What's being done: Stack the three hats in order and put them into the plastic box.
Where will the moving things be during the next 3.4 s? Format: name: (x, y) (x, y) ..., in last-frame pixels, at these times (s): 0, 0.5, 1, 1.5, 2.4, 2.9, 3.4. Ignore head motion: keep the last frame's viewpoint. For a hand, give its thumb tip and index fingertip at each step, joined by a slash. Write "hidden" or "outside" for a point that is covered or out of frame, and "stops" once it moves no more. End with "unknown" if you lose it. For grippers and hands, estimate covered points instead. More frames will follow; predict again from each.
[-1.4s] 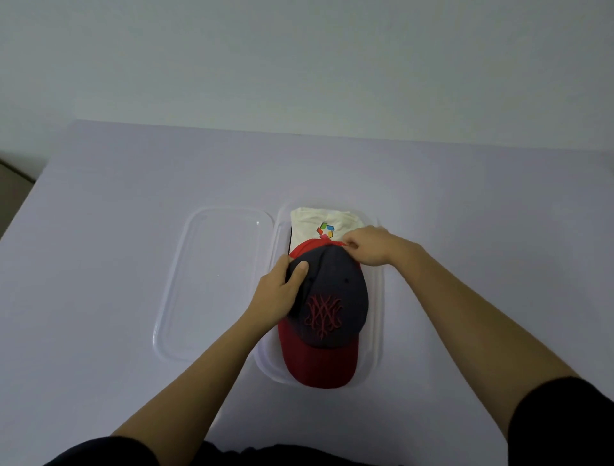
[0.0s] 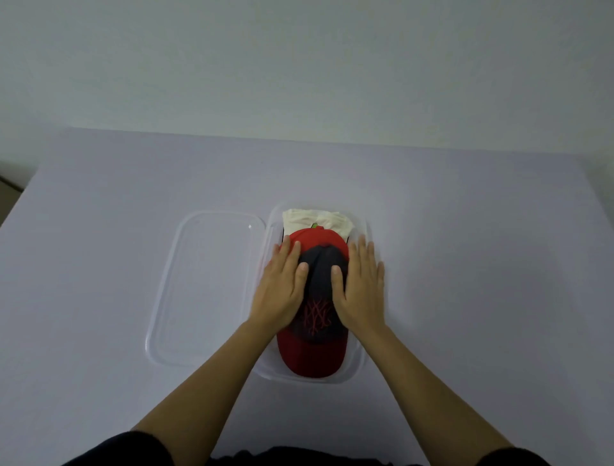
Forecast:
stack of caps, navy and red on top: (316, 293) (309, 293) (309, 293) (309, 293) (311, 291) (329, 215) (332, 187)
clear plastic lid: (206, 287) (212, 289) (176, 228) (306, 294) (309, 286) (328, 207) (332, 178)
clear plastic box: (313, 295) (313, 295) (313, 295) (313, 295) (310, 294) (329, 216) (332, 188)
left hand: (301, 262)/(296, 238) (185, 285)/(150, 297) (133, 204)/(95, 175) (272, 267)/(248, 251) (270, 266)/(265, 243) (292, 186)/(286, 170) (299, 160)/(293, 146)
right hand: (338, 266)/(354, 240) (349, 275)/(365, 256) (355, 257)/(371, 237) (350, 267)/(370, 246) (349, 267)/(366, 249) (364, 188)/(379, 175) (363, 161)/(377, 150)

